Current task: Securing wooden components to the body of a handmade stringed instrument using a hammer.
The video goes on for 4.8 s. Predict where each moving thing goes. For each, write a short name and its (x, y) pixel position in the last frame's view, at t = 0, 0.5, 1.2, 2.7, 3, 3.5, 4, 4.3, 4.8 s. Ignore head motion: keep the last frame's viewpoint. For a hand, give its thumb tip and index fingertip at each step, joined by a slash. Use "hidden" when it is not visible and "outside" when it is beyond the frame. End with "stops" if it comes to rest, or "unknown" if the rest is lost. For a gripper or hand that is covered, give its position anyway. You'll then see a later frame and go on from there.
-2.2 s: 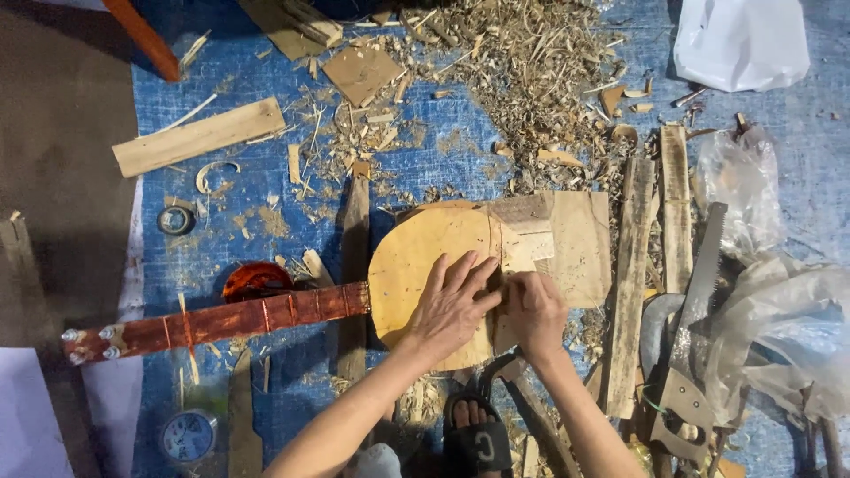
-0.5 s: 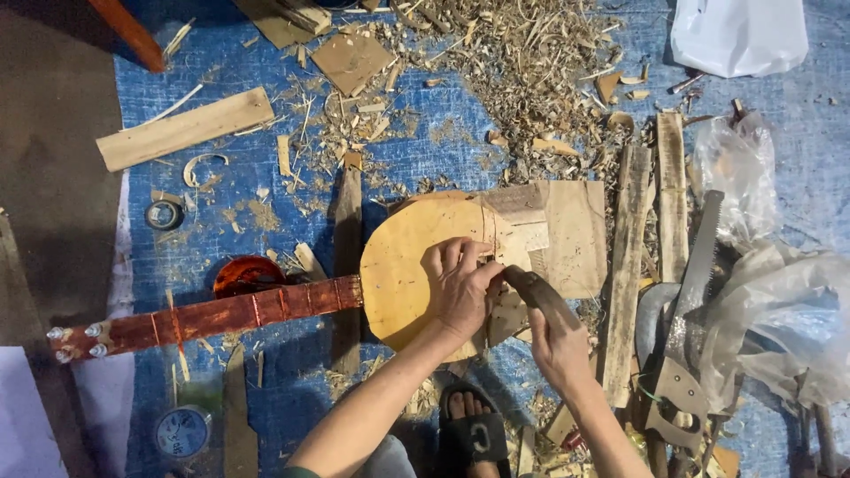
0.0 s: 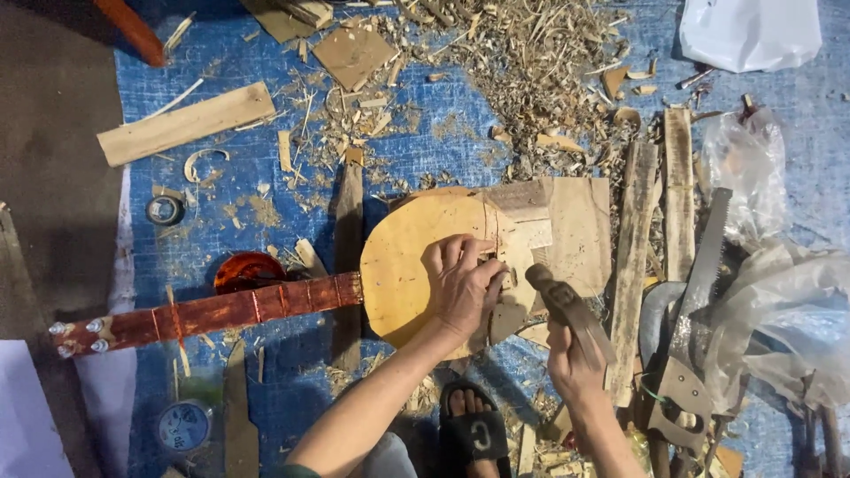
claw hammer: (571, 312) (558, 308) (578, 297) (563, 306) (567, 311) (542, 293) (563, 294) (597, 324) (567, 319)
left hand: (510, 270)/(503, 270) (508, 268)/(501, 268) (489, 270)/(502, 251) (503, 274)/(504, 271) (508, 276)/(500, 282) (502, 266)/(498, 252) (498, 265)/(498, 257) (504, 273)/(503, 275) (505, 269)/(503, 272)
right hand: (555, 316)/(549, 293) (550, 317)/(542, 301) (565, 297)/(554, 273) (558, 320)/(550, 307) (554, 315)/(547, 299) (542, 303)/(532, 281) (552, 298)/(545, 293) (585, 329)/(583, 318) (557, 327)/(557, 313)

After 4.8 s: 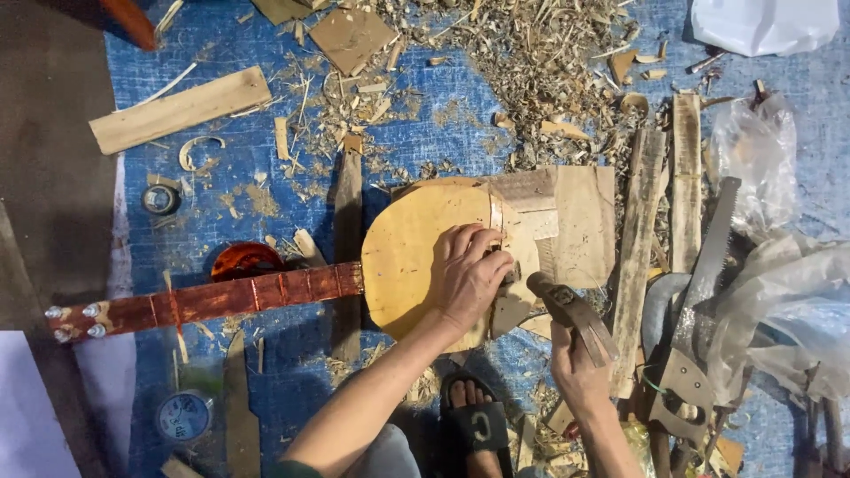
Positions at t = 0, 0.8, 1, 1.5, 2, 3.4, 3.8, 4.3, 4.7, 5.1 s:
handmade stringed instrument with yellow body and red neck: (396, 270) (401, 265) (398, 269) (394, 269) (400, 272) (403, 278) (405, 281) (401, 276) (409, 279) (430, 272)
claw hammer: (571, 313) (610, 303) (599, 325) (569, 323) (543, 292) (514, 354) stops
left hand: (508, 262)/(506, 265) (506, 271)/(511, 239) (507, 266)/(511, 259) (507, 259)/(504, 261) (504, 263)/(505, 243) (462, 280)/(485, 253) (378, 308)/(375, 288) (370, 318)/(356, 294) (384, 319)/(367, 289) (411, 326)/(390, 287)
right hand: (560, 321)/(561, 307) (593, 306)/(595, 288) (588, 323)/(584, 315) (555, 329)/(556, 314) (542, 298)/(539, 291) (570, 329)/(574, 316) (524, 280)/(535, 262) (525, 278)/(529, 264) (528, 278)/(529, 264) (550, 282)/(549, 270)

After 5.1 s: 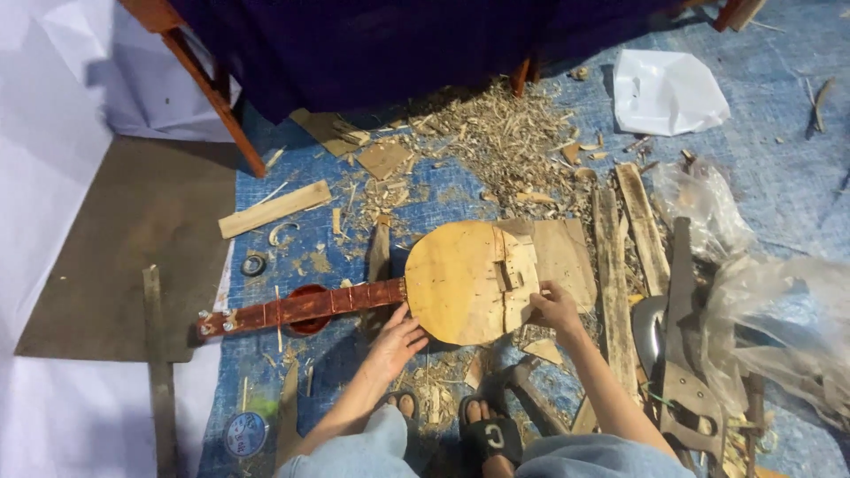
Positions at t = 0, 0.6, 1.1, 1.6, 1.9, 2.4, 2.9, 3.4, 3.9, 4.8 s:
handmade stringed instrument with yellow body and red neck: (434, 285) (442, 282) (435, 287) (440, 295) (430, 274) (428, 241) (423, 237) (423, 237) (421, 242) (419, 244)
left hand: (419, 315)/(405, 299) (376, 354)/(382, 341) (348, 397)/(356, 377) (439, 343)/(448, 323) (487, 287)/(497, 265) (494, 253)/(497, 229) (491, 250)/(494, 227) (490, 249)/(496, 227) (488, 255)/(494, 229) (483, 254)/(483, 228)
right hand: (530, 292)/(530, 287) (539, 301)/(544, 271) (531, 311)/(533, 283) (530, 323)/(534, 292) (521, 299)/(527, 276) (521, 365)/(531, 360) (512, 382)/(523, 364) (511, 383)/(522, 365) (549, 306)/(547, 303) (540, 272)/(545, 269)

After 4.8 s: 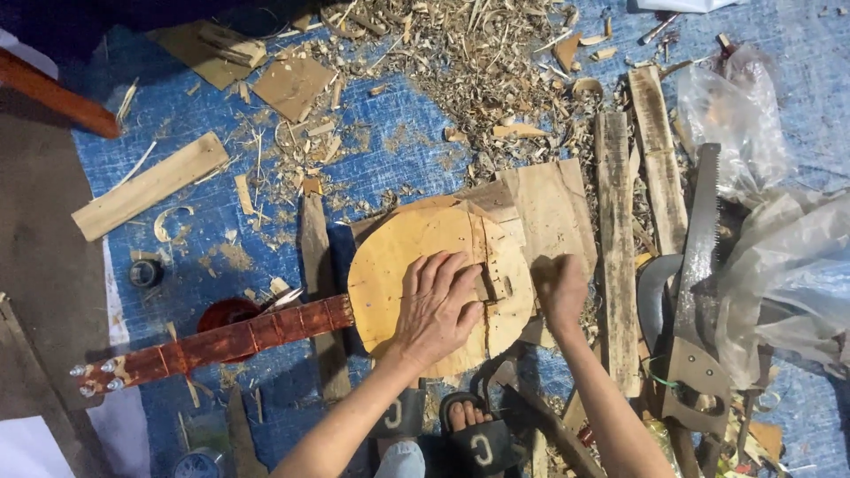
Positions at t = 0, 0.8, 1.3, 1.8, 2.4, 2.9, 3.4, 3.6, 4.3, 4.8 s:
claw hammer: (526, 405) (526, 405) (526, 405) (526, 405) (534, 402) (620, 363) (566, 300) (556, 300) (563, 300) (575, 307)
left hand: (479, 303)/(478, 266) (484, 304)/(483, 270) (494, 285)/(502, 268) (492, 280)/(500, 271) (497, 271)/(498, 276) (496, 271)/(497, 277) (501, 277)/(501, 281) stops
right hand: (549, 269)/(555, 264) (511, 277)/(508, 273) (509, 275)/(502, 276) (510, 276)/(502, 276) (519, 415)/(542, 384) (594, 388)/(587, 384) (550, 326)/(550, 293) (544, 323)/(545, 300) (547, 321)/(542, 296) (549, 324)/(544, 290)

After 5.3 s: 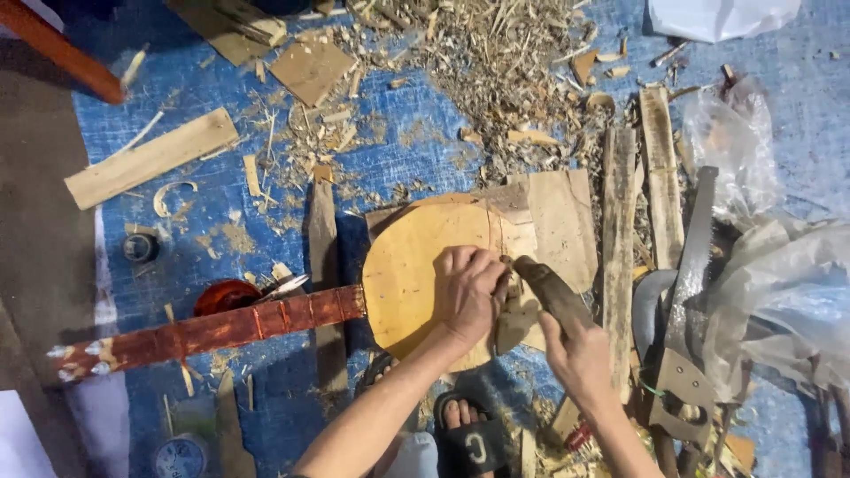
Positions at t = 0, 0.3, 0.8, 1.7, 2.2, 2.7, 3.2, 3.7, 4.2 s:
claw hammer: (554, 297) (545, 297) (563, 305) (594, 304) (584, 315) (579, 311) (547, 296) (558, 303) (569, 320)
right hand: (545, 312)/(544, 293) (543, 318)/(535, 286) (551, 323)/(554, 300) (574, 320)/(583, 292) (564, 331)/(569, 305) (560, 327)/(558, 301) (543, 316)/(541, 283) (549, 322)/(552, 298) (551, 328)/(556, 304)

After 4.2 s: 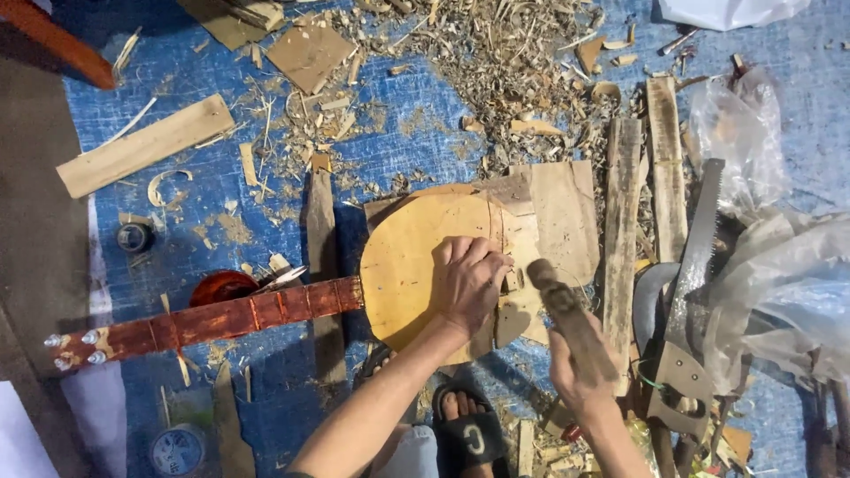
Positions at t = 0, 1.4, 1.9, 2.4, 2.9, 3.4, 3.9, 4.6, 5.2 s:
claw hammer: (571, 317) (560, 307) (557, 295) (570, 307) (554, 300) (574, 311) (546, 302) (555, 298) (586, 329)
left hand: (509, 260)/(510, 264) (511, 260)/(509, 256) (509, 260)/(509, 256) (507, 276)/(513, 266) (501, 287)/(504, 270) (503, 283)/(511, 266) (509, 282)/(512, 266) (506, 278)/(507, 267) (508, 264)/(508, 268)
right hand: (552, 324)/(558, 301) (552, 323)/(554, 306) (550, 312)/(550, 291) (557, 322)/(558, 303) (547, 318)/(550, 305) (555, 326)/(549, 300) (544, 316)/(536, 287) (545, 311)/(541, 298) (569, 349)/(577, 326)

